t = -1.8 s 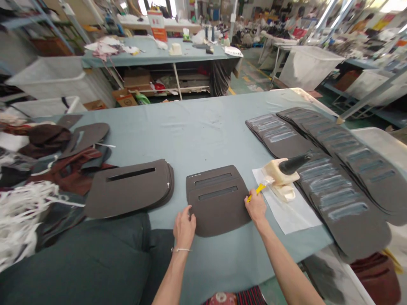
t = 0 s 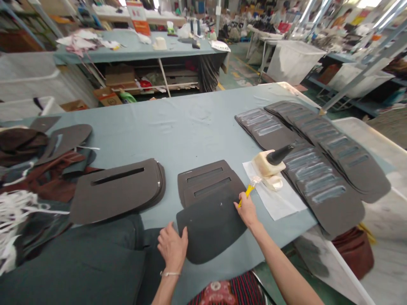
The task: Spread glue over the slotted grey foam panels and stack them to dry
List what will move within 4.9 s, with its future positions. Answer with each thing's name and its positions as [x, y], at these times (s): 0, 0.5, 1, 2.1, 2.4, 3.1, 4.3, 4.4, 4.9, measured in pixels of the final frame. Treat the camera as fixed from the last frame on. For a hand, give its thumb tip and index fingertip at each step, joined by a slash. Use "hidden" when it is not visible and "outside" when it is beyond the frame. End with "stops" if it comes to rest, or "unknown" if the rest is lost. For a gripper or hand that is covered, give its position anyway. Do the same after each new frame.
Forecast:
yellow-handled glue brush: [249, 191] [256, 191] [261, 188] [252, 179] [248, 186] [249, 185] [242, 173] [242, 171] [225, 134]
slotted grey foam panel: [212, 191] [212, 191] [212, 191] [212, 191] [212, 191] [212, 191] [209, 192] [209, 188] [198, 151]
slotted grey foam panel: [205, 175] [205, 175] [205, 175] [205, 175] [205, 175] [205, 175] [204, 175] [204, 173] [194, 141]
dark green fabric piece: [212, 226] [219, 222] [224, 213] [224, 215] [217, 221] [218, 221] [219, 217] [219, 212] [207, 176]
left hand: [183, 227]/[174, 224] [193, 224]/[185, 216] [198, 219]/[192, 213] [198, 208]/[191, 202] [188, 210]/[182, 205] [190, 209]/[183, 205] [186, 199]/[177, 192] [186, 195]/[177, 187] [178, 156]/[170, 149]
right hand: [237, 202]/[239, 199] [250, 202]/[246, 200] [256, 199]/[250, 196] [249, 191]/[244, 187] [242, 196]/[238, 195] [243, 195]/[240, 194] [232, 184]/[234, 180] [231, 182]/[233, 179] [215, 145]/[217, 142]

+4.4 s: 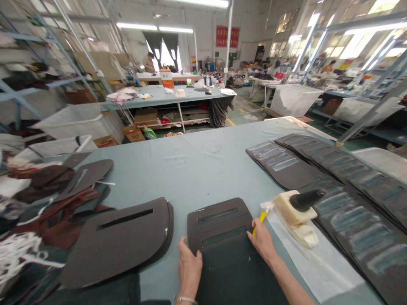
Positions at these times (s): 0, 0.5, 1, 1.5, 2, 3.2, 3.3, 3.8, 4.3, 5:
yellow-handled glue brush: [262, 218] [239, 171] [239, 170] [221, 206] [88, 250] [150, 237] [146, 264] [25, 268] [135, 205] [107, 295]
slotted grey foam panel: [224, 240] [210, 186] stops
slotted grey foam panel: [218, 217] [206, 176] stops
dark green fabric piece: [237, 275] [220, 219] [218, 213] [223, 205] stops
left hand: [196, 250]/[186, 237] [190, 196]/[182, 188] [187, 193]/[182, 189] outside [91, 291]/[93, 274] [96, 276]/[103, 256] [96, 276]/[102, 256] [97, 278]/[100, 256] [90, 282]/[97, 259] [45, 280]/[65, 261]
right hand: [250, 232]/[253, 228] [229, 183]/[230, 180] [231, 178]/[232, 176] [209, 223]/[216, 218] [80, 261]/[89, 250] [147, 232]/[154, 235] [144, 254]/[151, 259] [22, 266]/[23, 267] [132, 203]/[137, 203] [102, 302]/[107, 294]

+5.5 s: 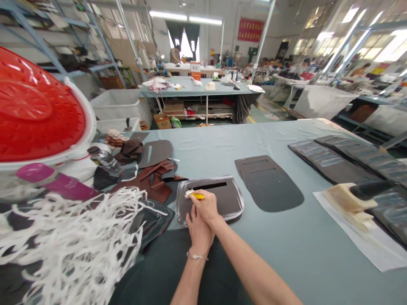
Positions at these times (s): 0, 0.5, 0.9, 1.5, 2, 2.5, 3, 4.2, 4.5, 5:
yellow-handled glue brush: [195, 196] [197, 191] [249, 188] [253, 197] [248, 199] [289, 193] [316, 178] [302, 174] stops
slotted grey foam panel: [211, 200] [211, 200] [211, 200] [207, 200] [208, 203] [252, 208] [281, 195] [278, 191] [279, 190] [281, 189]
left hand: [212, 217]/[208, 206] [212, 217]/[208, 205] [213, 216]/[209, 204] [238, 191]/[231, 191] [231, 195]/[232, 193] [259, 192]/[257, 184] [268, 194]/[262, 198] [258, 193]/[254, 194] stops
right hand: [196, 194]/[195, 193] [197, 189]/[196, 188] [246, 188]/[245, 184] [246, 200]/[241, 196] [243, 202]/[238, 201] [285, 190]/[283, 191] [307, 183]/[307, 182] [296, 178]/[295, 177] stops

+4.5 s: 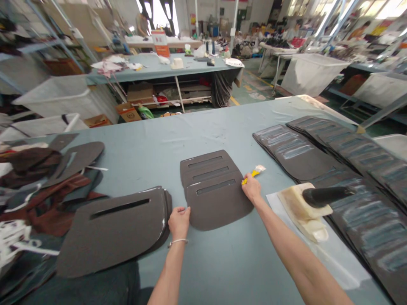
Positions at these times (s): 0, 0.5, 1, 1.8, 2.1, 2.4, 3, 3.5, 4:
yellow-handled glue brush: [252, 175] [252, 175] [253, 174] [260, 176] [238, 202] [182, 265] [244, 207] [262, 194] [260, 195]
dark green fabric piece: hidden hidden hidden hidden outside outside [209, 249] [220, 228] [223, 220]
left hand: [188, 208]/[184, 209] [188, 208]/[185, 209] [190, 208]/[187, 208] [175, 250]/[176, 239] outside outside [179, 259]/[164, 255] [190, 236]/[186, 233] [194, 243]/[194, 240]
right hand: [244, 181]/[245, 179] [245, 180]/[245, 179] [245, 181]/[245, 179] [248, 183]/[251, 181] [225, 216]/[227, 211] outside/[174, 288] [235, 220]/[236, 220] [252, 204]/[251, 203] [245, 205]/[249, 201]

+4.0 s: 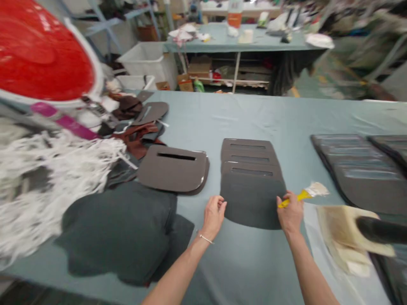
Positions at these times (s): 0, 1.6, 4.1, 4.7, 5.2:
yellow-handled glue brush: [301, 196] [134, 253] [227, 207] [133, 142] [200, 156]
left hand: [226, 204]/[225, 202] outside [156, 190]/[159, 180] [155, 185]/[158, 173] [154, 186]/[159, 177]
right hand: [280, 198]/[285, 197] [129, 267]/[136, 268] [224, 208]/[233, 205] [127, 142]/[132, 144] [201, 153]/[203, 157]

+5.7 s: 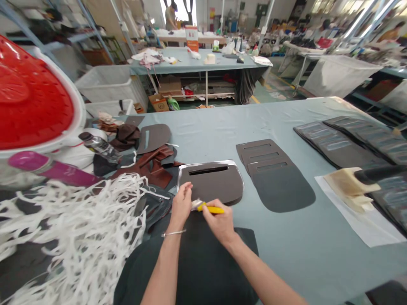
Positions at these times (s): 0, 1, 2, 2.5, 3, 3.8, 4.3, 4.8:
yellow-handled glue brush: [205, 208] [234, 170] [265, 186] [250, 181] [256, 187] [264, 181] [262, 179] [261, 177]
left hand: [190, 189]/[192, 183] [198, 197]/[200, 188] [204, 190]/[207, 185] [239, 173]/[234, 175] unknown
right hand: [205, 206]/[205, 209] [232, 168]/[232, 170] [263, 185]/[262, 183] [246, 182]/[242, 181] [256, 188]/[253, 188] [259, 182]/[254, 180] [257, 179]/[253, 180] [253, 179]/[250, 176]

